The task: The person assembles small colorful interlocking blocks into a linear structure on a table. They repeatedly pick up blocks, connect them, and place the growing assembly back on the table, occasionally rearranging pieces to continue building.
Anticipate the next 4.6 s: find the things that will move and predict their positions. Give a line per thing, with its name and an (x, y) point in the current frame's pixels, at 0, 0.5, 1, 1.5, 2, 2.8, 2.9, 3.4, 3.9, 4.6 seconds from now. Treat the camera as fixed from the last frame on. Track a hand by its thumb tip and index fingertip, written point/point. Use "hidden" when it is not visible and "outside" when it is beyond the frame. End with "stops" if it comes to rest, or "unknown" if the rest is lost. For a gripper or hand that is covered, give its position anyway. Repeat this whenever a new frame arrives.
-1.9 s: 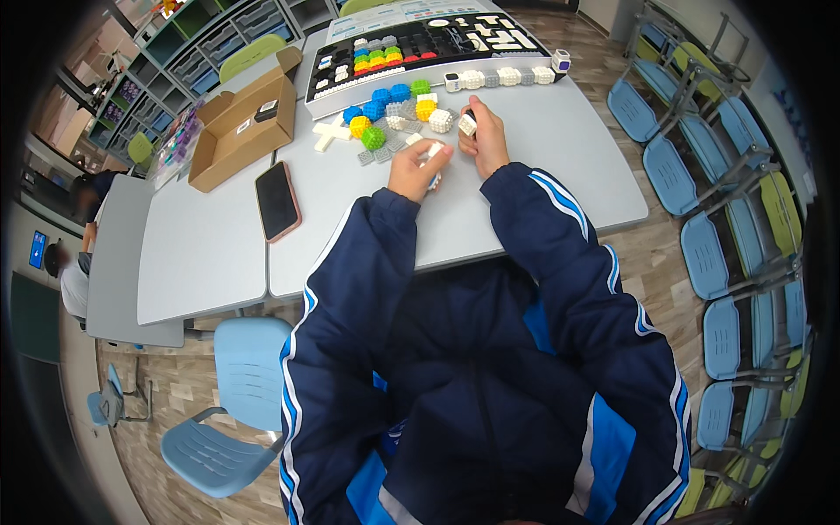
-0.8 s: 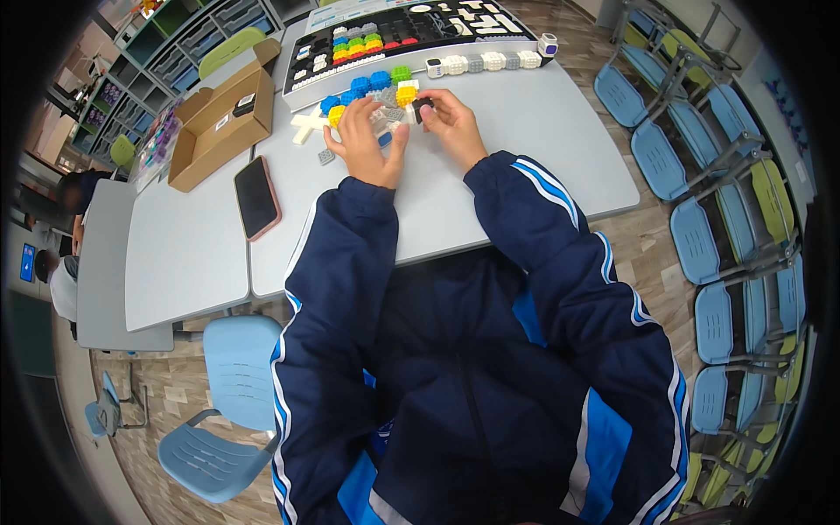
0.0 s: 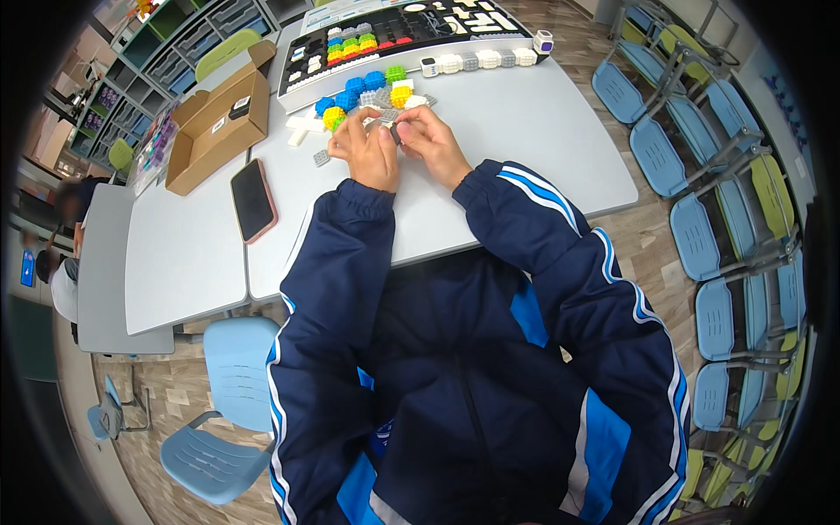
long white and gray block chain: (488, 59) (488, 59) (488, 59) (488, 59) (488, 59) (488, 59) (488, 59) (488, 59) (488, 59) (476, 74)
white sensor cube with black face: (429, 67) (429, 67) (429, 67) (429, 67) (429, 67) (429, 67) (429, 67) (429, 67) (429, 67) (425, 85)
small black connector block: (396, 133) (423, 102) (424, 104) hidden hidden hidden hidden (379, 131) (398, 132) (401, 159)
small white connector plate: (410, 108) (412, 105) (415, 103) hidden hidden hidden hidden (421, 123) (418, 125) (427, 129)
left hand: (385, 130)/(389, 133) (391, 134)/(393, 129) (413, 136)/(405, 119) (398, 133)/(394, 133) (392, 133)/(393, 133) unknown
right hand: (399, 127)/(398, 124) (435, 93)/(421, 98) (430, 95)/(422, 92) (404, 126)/(405, 125) (404, 124)/(402, 131) (405, 123)/(405, 127) (404, 123)/(405, 127) (425, 107)/(422, 113) (419, 129)/(417, 119) (471, 67)/(482, 50)

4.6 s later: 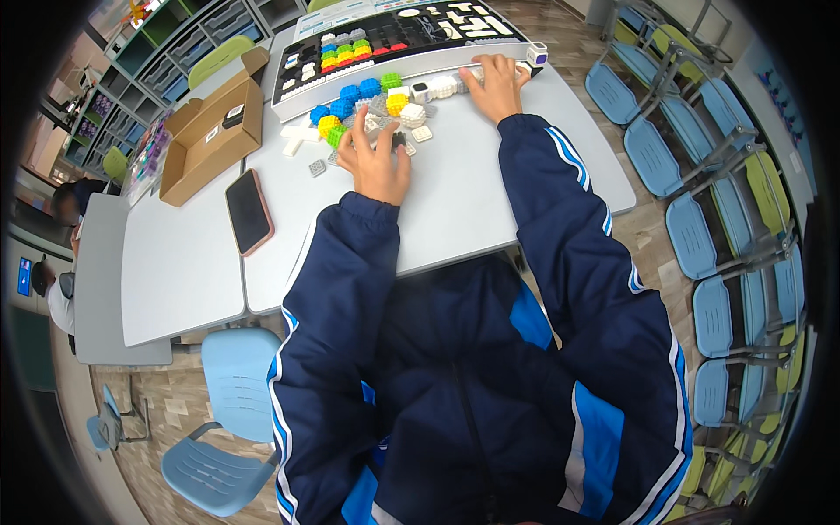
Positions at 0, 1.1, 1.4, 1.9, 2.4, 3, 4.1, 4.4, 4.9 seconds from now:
long white and gray block chain: (472, 80) (491, 46) (373, 138) (326, 116) (327, 118) (314, 119) (401, 115) (423, 129) (370, 139)
white sensor cube with purple face: (537, 55) (547, 72) (448, 118) (428, 142) (419, 151) (447, 124) (427, 102) stops
white sensor cube with black face: (421, 92) (301, 118) (253, 135) (246, 62) (248, 67) (239, 74) (437, 29) (487, 78) (451, 124)
left hand: (397, 153)/(399, 128) (412, 147)/(379, 114) (433, 158)/(357, 129) (394, 143)/(319, 131) (398, 143)/(319, 131) (384, 139)/(310, 131) (406, 166)/(385, 129) (388, 164)/(389, 129) (383, 154)/(380, 120)
right hand: (467, 73)/(478, 55) (537, 70)/(541, 80) (441, 122)/(451, 129) (402, 133)/(409, 142) (402, 130)/(400, 140) (433, 103)/(438, 117) (451, 72)/(447, 62) (484, 57)/(475, 66) (446, 102)/(436, 113)

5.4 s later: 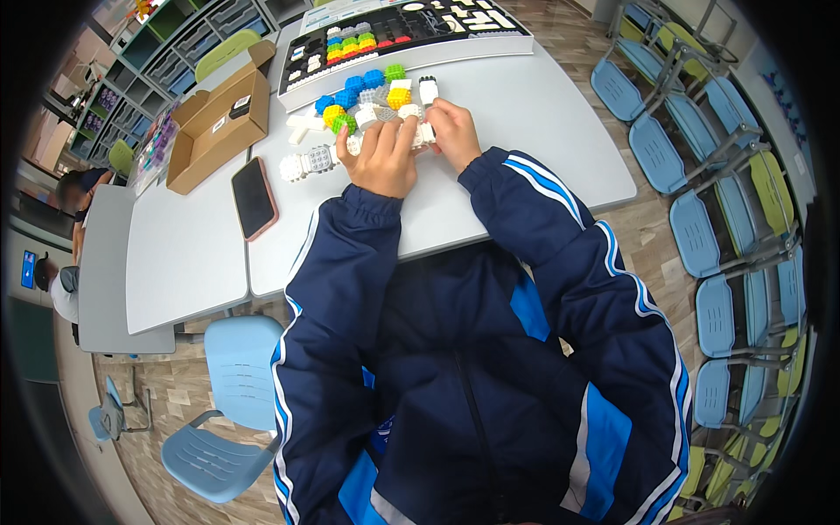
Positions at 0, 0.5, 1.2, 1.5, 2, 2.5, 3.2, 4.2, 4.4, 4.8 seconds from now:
long white and gray block chain: (352, 148) (351, 150) (357, 150) (369, 159) stops
left hand: (405, 144)/(412, 120) (406, 146)/(411, 120) (411, 149)/(408, 119) (437, 156)/(426, 127) (433, 154)/(424, 134) (435, 160)/(423, 146) stops
right hand: (428, 112)/(427, 125) (427, 112)/(426, 126) (424, 106)/(424, 123) (421, 105)/(422, 125) (416, 116)/(414, 127) (414, 125)/(414, 131) (417, 121)/(419, 134) stops

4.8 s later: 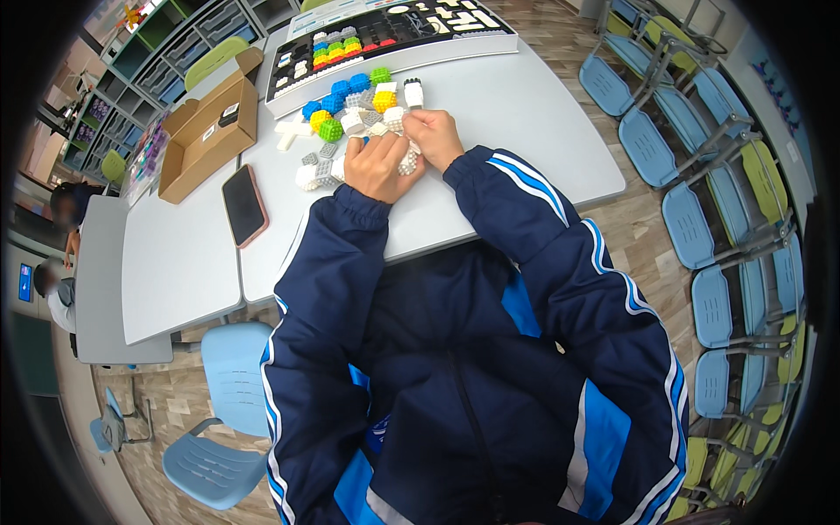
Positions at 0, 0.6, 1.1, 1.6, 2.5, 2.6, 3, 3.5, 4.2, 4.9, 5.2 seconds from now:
long white and gray block chain: (356, 168) (356, 168) (339, 166) (338, 168) (347, 171) (352, 174) (352, 175) (357, 172) stops
left hand: (418, 157)/(405, 148) (419, 155)/(405, 149) (405, 147)/(392, 130) (399, 144)/(388, 108) (385, 152)/(384, 132) (386, 152)/(386, 137) (396, 156)/(392, 145) (411, 153)/(397, 146) (413, 146)/(397, 147) stops
right hand: (404, 120)/(406, 133) (406, 118)/(408, 131) (412, 103)/(422, 112) (399, 112)/(408, 108) (399, 121)/(397, 124) (391, 132)/(398, 129) (399, 128)/(401, 135) (417, 109)/(411, 128) (411, 111)/(402, 132) (412, 122)/(404, 137) (411, 120)/(409, 138)

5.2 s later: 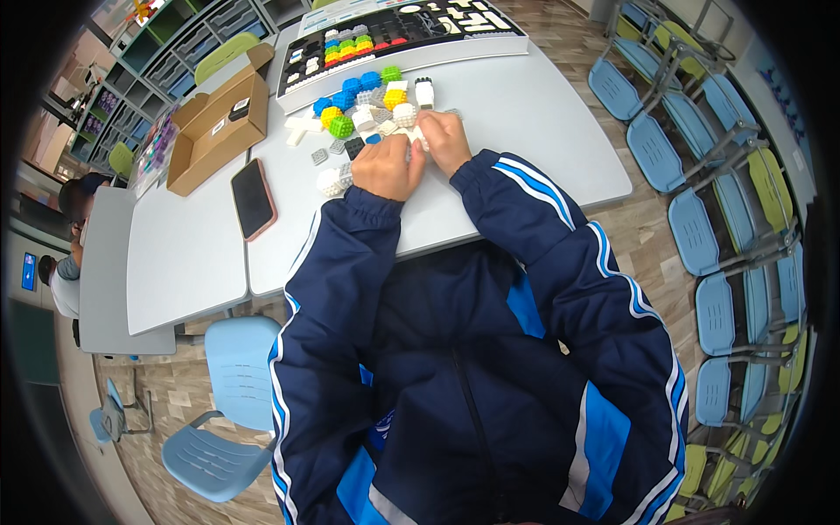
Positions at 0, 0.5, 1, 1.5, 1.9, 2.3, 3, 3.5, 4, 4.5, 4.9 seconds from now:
left hand: (416, 143)/(405, 148) (416, 143)/(405, 151) (416, 143)/(406, 150) (420, 140)/(407, 141) (419, 139)/(407, 138) (412, 140)/(405, 142) (404, 132)/(395, 140) (392, 133)/(374, 111) (408, 144)/(383, 115) (377, 129)/(378, 138) (387, 136)/(389, 148)
right hand: (421, 119)/(418, 137) (421, 121)/(420, 137) (422, 120)/(418, 137) (423, 120)/(418, 135) (422, 121)/(417, 135) (420, 121)/(420, 138) (416, 110)/(422, 120) (395, 131)/(395, 114) (389, 146)/(383, 134) (404, 124)/(400, 128) (403, 129)/(407, 143)

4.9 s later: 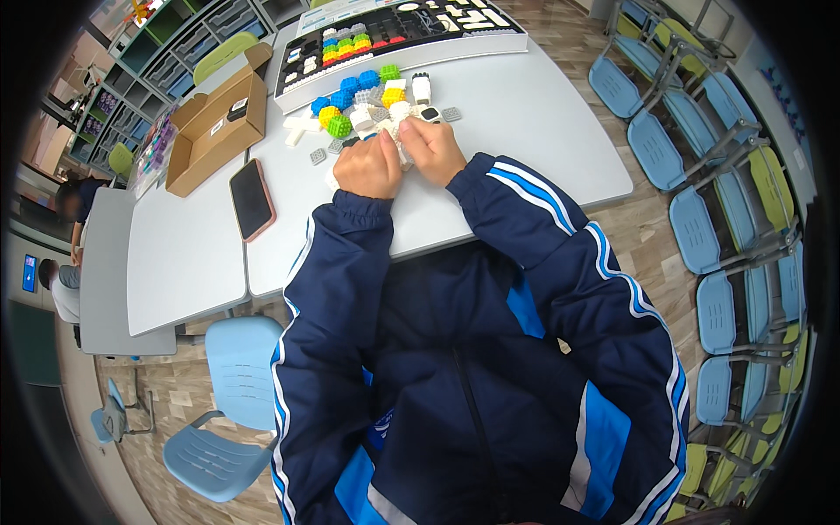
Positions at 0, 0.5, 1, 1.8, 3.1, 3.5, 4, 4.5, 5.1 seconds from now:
long white and gray block chain: (369, 169) (369, 168) (369, 167) (380, 169) (376, 167) (370, 159) (366, 157) (362, 153) (358, 147)
left hand: (385, 135)/(388, 147) (384, 136)/(387, 154) (396, 140)/(390, 154) (409, 142)/(402, 157) (401, 135)/(395, 150) (390, 132)/(390, 133) (376, 132)/(378, 125) (365, 132)/(365, 120) (363, 132)/(359, 131)
right hand: (401, 128)/(405, 142) (408, 126)/(407, 144) (420, 111)/(409, 133) (413, 115)/(408, 131) (414, 113)/(407, 126) (410, 109)/(410, 109) (394, 145)/(380, 121) (391, 149)/(378, 132) (394, 150)/(381, 131)

